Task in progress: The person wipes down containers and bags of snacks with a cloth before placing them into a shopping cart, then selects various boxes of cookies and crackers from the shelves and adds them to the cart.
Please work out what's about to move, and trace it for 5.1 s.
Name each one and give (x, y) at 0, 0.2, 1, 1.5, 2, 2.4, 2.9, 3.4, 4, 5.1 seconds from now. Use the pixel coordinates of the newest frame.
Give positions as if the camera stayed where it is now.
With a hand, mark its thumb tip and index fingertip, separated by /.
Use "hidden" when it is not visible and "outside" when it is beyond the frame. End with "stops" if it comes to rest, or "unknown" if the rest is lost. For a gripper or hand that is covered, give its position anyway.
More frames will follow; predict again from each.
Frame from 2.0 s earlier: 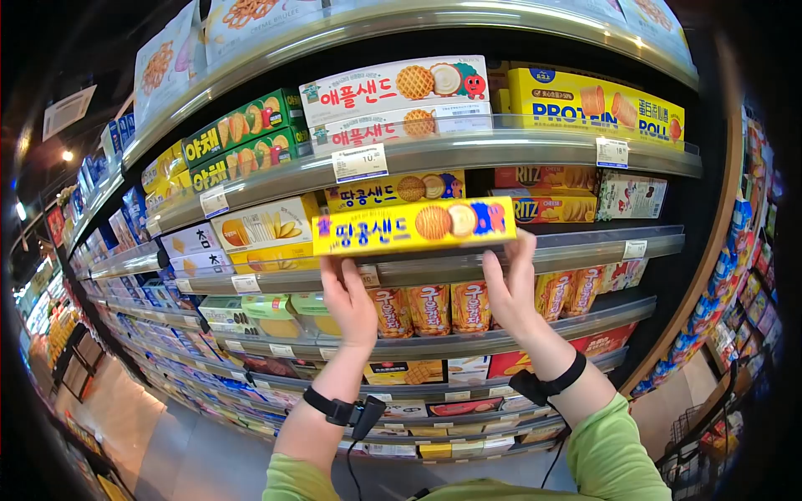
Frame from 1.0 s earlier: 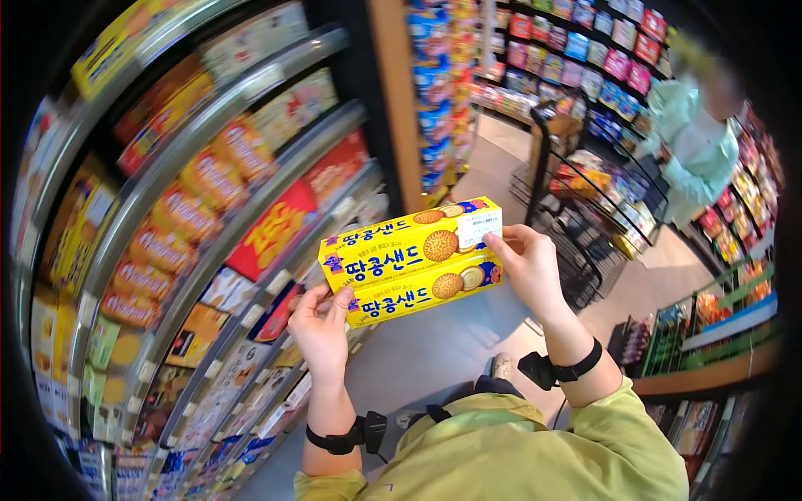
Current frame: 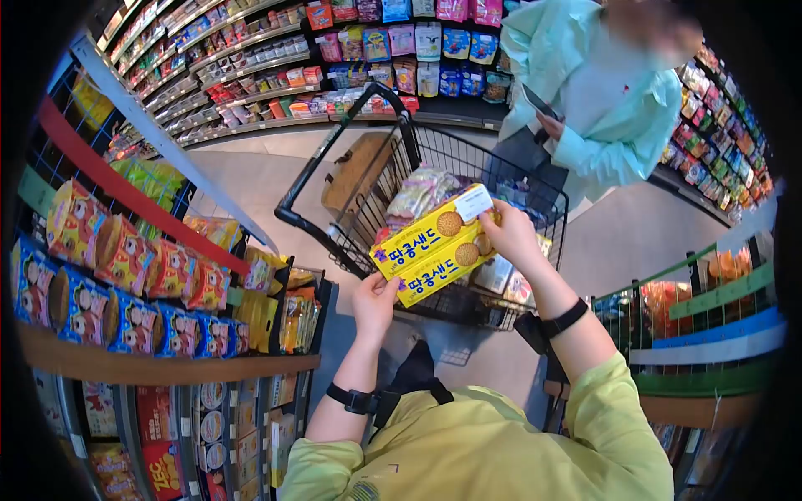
yellow peanut sandwich cookie pack: (436, 245) (410, 201) outside stops
black wire shopping cart: (439, 225) (439, 225) (446, 224) (443, 246) (456, 314) (443, 372) (410, 438) (381, 495) outside outside
left hand: (396, 280)/(391, 272) (388, 242)/(386, 241) (398, 273)/(378, 256) (408, 331)/(388, 314) (426, 443)/(413, 430) outside/(429, 500) outside outside outside outside
right hand: (482, 214)/(488, 209) (431, 162)/(444, 158) (468, 299)/(469, 284) (480, 337)/(472, 324) (507, 428)/(498, 418) (518, 476)/(502, 470) outside outside outside (257, 491)/(244, 492)

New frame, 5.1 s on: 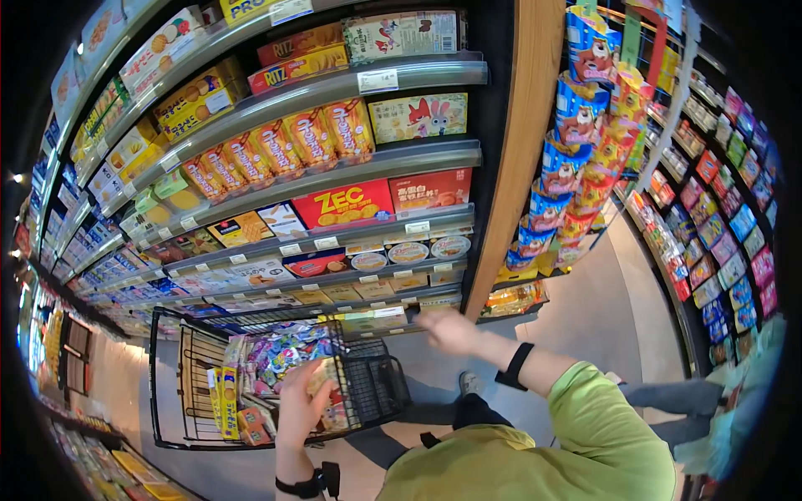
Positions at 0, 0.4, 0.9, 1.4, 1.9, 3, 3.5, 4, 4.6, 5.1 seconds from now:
red and white high-protein biscuit box: (430, 193) (430, 193) (433, 187) (434, 196) (426, 236) (289, 349) (272, 335) stops
red ZEC cracker box: (343, 205) (343, 205) (343, 205) (343, 205) (343, 205) (343, 205) (343, 205) (346, 205) (354, 215) (353, 248)
left hand: (328, 382)/(317, 363) (430, 228)/(419, 197) (420, 207)/(413, 173) (411, 217)/(408, 189) (376, 259)/(376, 253) (292, 385)/(271, 380) (290, 307)/(274, 297) (317, 214)/(289, 201) (318, 233)/(299, 222) (303, 272)/(283, 256)
right hand: (432, 337)/(418, 322) (464, 209)/(457, 177) (463, 195)/(460, 167) (468, 201)/(462, 181) (467, 201)/(461, 201) (344, 363)/(354, 363) (388, 236)/(392, 221) (378, 191)/(383, 180) (397, 219)/(394, 191) (401, 201)/(397, 194)

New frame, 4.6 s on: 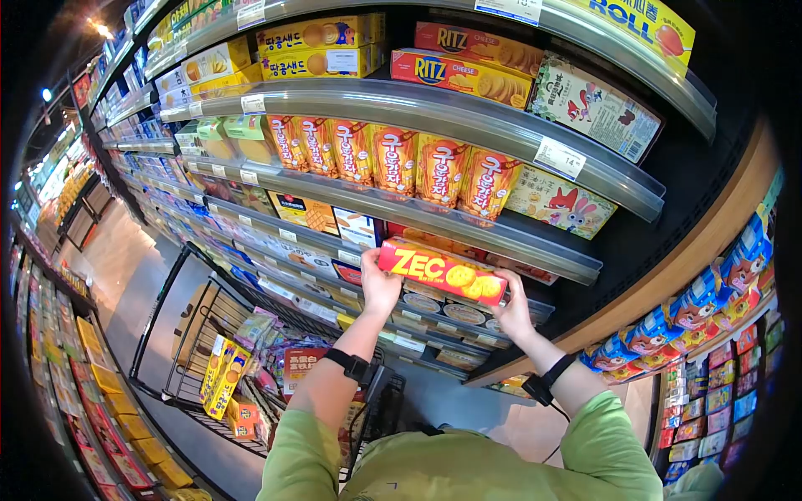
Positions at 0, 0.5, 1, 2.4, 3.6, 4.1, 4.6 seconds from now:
black wire shopping cart: (263, 363) (263, 363) (263, 363) (268, 375) (226, 368) stops
red ZEC cracker box: (442, 272) (438, 337) (395, 367) (305, 436) (225, 434) stops
left hand: (393, 270)/(379, 249) (371, 340)/(351, 302) (326, 389)/(314, 364) (254, 452)/(241, 448) (249, 389)/(242, 376) (463, 341)/(472, 314) (469, 321)/(475, 304)
right hand: (485, 302)/(498, 273) (516, 318)/(510, 297) (456, 317)/(440, 327) (378, 399)/(366, 387) (396, 393)/(390, 384) (509, 346)/(515, 322) (520, 327)/(519, 320)

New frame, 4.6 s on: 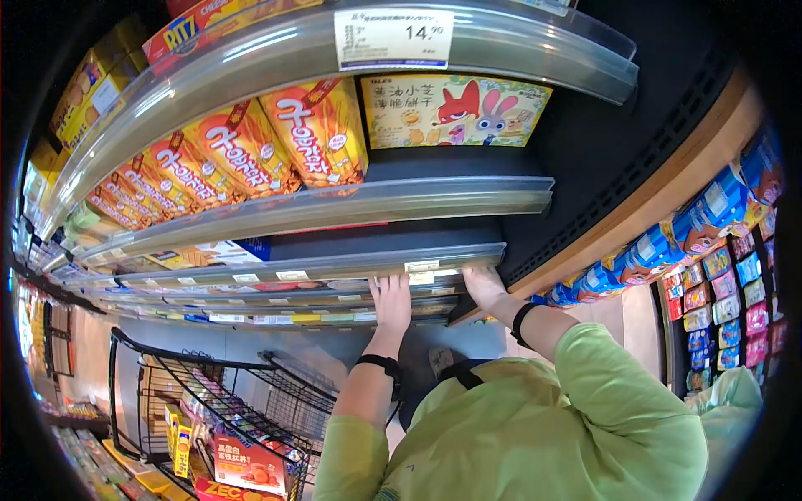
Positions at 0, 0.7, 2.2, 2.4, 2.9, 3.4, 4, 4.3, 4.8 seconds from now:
blue Danisa butter cookie box: (407, 282) (411, 290) (170, 475) (171, 461) stops
blue Danisa butter cookie box: (453, 283) (451, 290) (175, 429) (187, 429) stops
blue Danisa butter cookie box: (348, 284) (348, 284) (348, 284) (348, 284) (348, 284) (348, 284) (335, 312) (302, 334) (215, 475)
red and blue cookie box: (285, 284) (285, 284) (285, 284) (285, 284) (285, 284) (266, 289) (269, 312) (231, 362) (189, 459)
left hand: (405, 293)/(403, 272) (401, 306)/(403, 285) outside (180, 497)/(176, 489) (297, 387)/(287, 362) (293, 297)/(294, 278) (282, 320)/(283, 304) (195, 358)/(186, 343) (177, 489)/(182, 483)
right hand: (470, 277)/(467, 268) (472, 298)/(467, 286) (180, 455)/(193, 454) (214, 452)/(222, 449) (345, 365)/(345, 350) (354, 297)/(350, 280) (345, 322)/(329, 299) (288, 331)/(292, 313) (189, 480)/(192, 463)

